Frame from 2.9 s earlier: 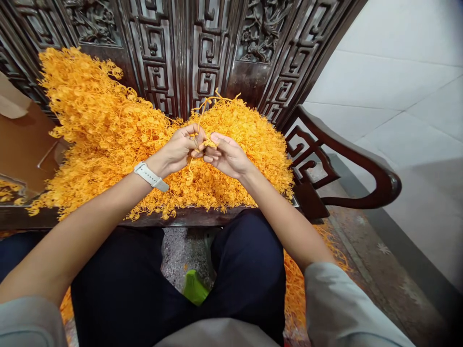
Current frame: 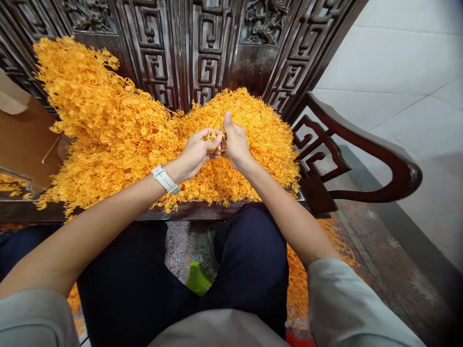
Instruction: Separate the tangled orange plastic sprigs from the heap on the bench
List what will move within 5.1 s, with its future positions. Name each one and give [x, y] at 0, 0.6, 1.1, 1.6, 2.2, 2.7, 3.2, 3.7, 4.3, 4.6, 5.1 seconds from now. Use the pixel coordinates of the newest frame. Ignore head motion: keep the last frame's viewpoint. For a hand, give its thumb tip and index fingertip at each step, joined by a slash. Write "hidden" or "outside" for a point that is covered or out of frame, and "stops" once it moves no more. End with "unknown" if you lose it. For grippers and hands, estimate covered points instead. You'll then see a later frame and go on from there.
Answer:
orange plastic branching stem: [216, 141] [213, 149] [218, 143] [205, 143] [178, 109] [179, 99] [177, 94] [187, 88] [202, 138] [201, 136] [209, 127]
left hand: [224, 138]/[219, 140] [219, 131]/[213, 144] [222, 127]/[221, 127] [212, 121]/[208, 133] [174, 92]/[173, 123] [180, 93]/[180, 112] [179, 105]/[167, 120] [203, 105]/[187, 119] [221, 145]/[200, 153] [218, 138]/[205, 143] [210, 132]/[203, 137]
right hand: [222, 105]/[220, 134] [220, 102]/[215, 134] [247, 93]/[231, 130] [241, 89]/[240, 132] [245, 111]/[236, 115] [204, 140]/[208, 123] [237, 114]/[241, 124] [226, 116]/[232, 127] [213, 121]/[228, 140] [221, 113]/[227, 139] [215, 115]/[219, 140]

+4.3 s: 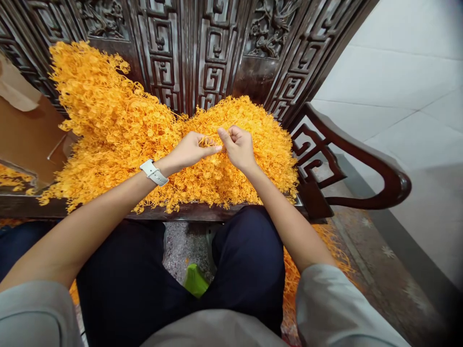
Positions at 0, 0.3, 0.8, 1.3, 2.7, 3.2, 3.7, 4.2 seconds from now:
orange plastic branching stem: [207, 142] [207, 140] [215, 131] [215, 149] [212, 108] [221, 111] [221, 112] [210, 99]
left hand: [225, 149]/[205, 155] [223, 142]/[210, 146] [215, 136]/[208, 141] [215, 161]/[212, 155] [231, 121]/[225, 113] [233, 127]/[229, 118] [233, 130]/[223, 108] [220, 101]/[227, 116]
right hand: [219, 126]/[231, 144] [227, 119]/[230, 143] [221, 121]/[223, 144] [221, 139]/[218, 155] [231, 123]/[231, 114] [250, 113]/[254, 111] [239, 112]/[236, 117] [251, 107]/[256, 118]

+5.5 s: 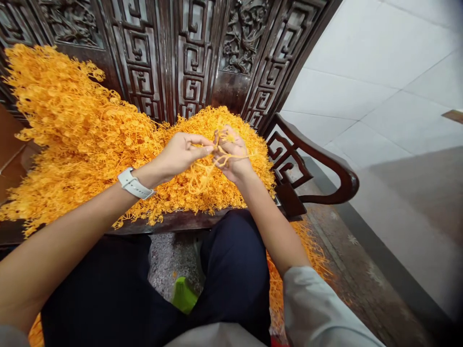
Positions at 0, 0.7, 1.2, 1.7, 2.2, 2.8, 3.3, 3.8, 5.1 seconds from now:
orange plastic branching stem: [221, 152] [201, 159] [173, 167] [179, 168] [168, 170] [165, 126] [183, 133] [199, 143] [141, 107]
left hand: [215, 151]/[214, 152] [206, 159]/[202, 156] [188, 159]/[184, 163] [187, 165]/[188, 167] [186, 156]/[181, 159] [158, 109]/[178, 124] [169, 112]/[195, 125] [193, 106]/[203, 126] [130, 90]/[150, 112]
right hand: [216, 127]/[221, 140] [231, 119]/[220, 137] [216, 138]/[221, 141] [198, 155]/[198, 146] [265, 127]/[252, 121] [214, 140]/[207, 138] [207, 148]/[202, 144] [195, 165]/[202, 161] [225, 146]/[221, 141]

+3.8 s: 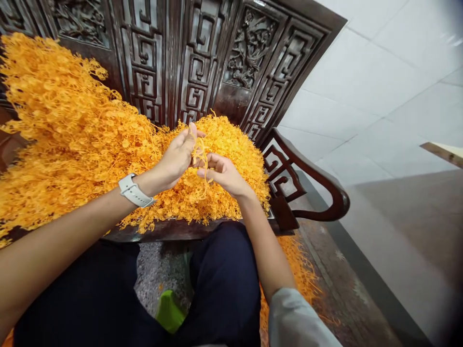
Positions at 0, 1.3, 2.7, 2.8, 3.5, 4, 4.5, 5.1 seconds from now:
orange plastic branching stem: [200, 154] [143, 114] [173, 142] [168, 138] [152, 117] [179, 118] [204, 136] [194, 136]
left hand: [197, 118]/[204, 137] [133, 95]/[152, 119] [190, 124]/[175, 149] [186, 124]/[167, 148] [167, 98]/[154, 129] [173, 93]/[184, 124] [220, 152]/[207, 162] [197, 153]/[192, 149]
right hand: [194, 177]/[200, 172] [224, 158]/[221, 152] [219, 141]/[213, 157] [223, 141]/[220, 158] [257, 147]/[257, 165] [237, 149]/[239, 149] [225, 149]/[223, 148] [213, 166]/[215, 172]

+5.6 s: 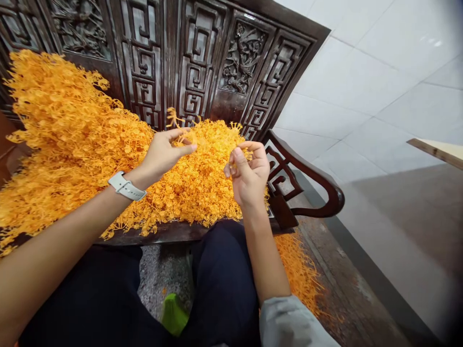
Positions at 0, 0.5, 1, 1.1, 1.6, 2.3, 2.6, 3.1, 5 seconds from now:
orange plastic branching stem: [178, 130] [175, 120] [203, 142] [202, 143] [195, 154] [174, 113] [206, 134] [170, 129] [207, 132]
left hand: [199, 148]/[192, 135] [190, 133]/[185, 122] [231, 166]/[217, 145] [227, 155]/[215, 147] [203, 165]/[197, 156] [190, 124]/[185, 127] [219, 150]/[215, 151] [182, 136]/[175, 132] [207, 136]/[208, 134]
right hand: [235, 149]/[242, 150] [223, 153]/[229, 154] [213, 155]/[224, 155] [211, 158]/[221, 157] [207, 173]/[202, 185] [229, 151]/[236, 143] [221, 154]/[223, 165] [233, 174]/[223, 177] [235, 179]/[225, 182]

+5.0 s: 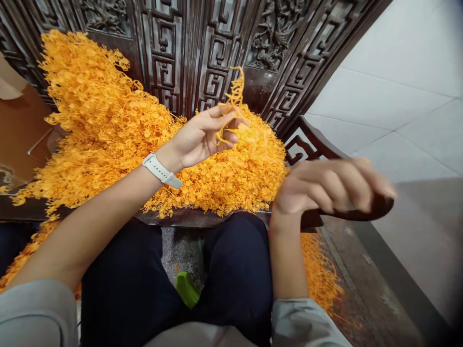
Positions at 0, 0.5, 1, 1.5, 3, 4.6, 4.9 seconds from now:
orange plastic branching stem: [231, 112] [221, 105] [200, 133] [197, 128] hidden hidden hidden
orange plastic leafy sprig: hidden hidden hidden hidden hidden [327, 74] [306, 88]
left hand: [231, 117]/[232, 115] [225, 107]/[223, 118] [212, 142]/[207, 145] [200, 131]/[198, 136] [163, 126]/[164, 104] [158, 126]/[144, 107] [191, 85]/[189, 69]
right hand: [263, 168]/[247, 171] [214, 176]/[219, 186] [288, 324]/[283, 310] [247, 156]/[241, 148] [314, 211]/[299, 204] [353, 52]/[356, 68] [345, 28]/[312, 74]

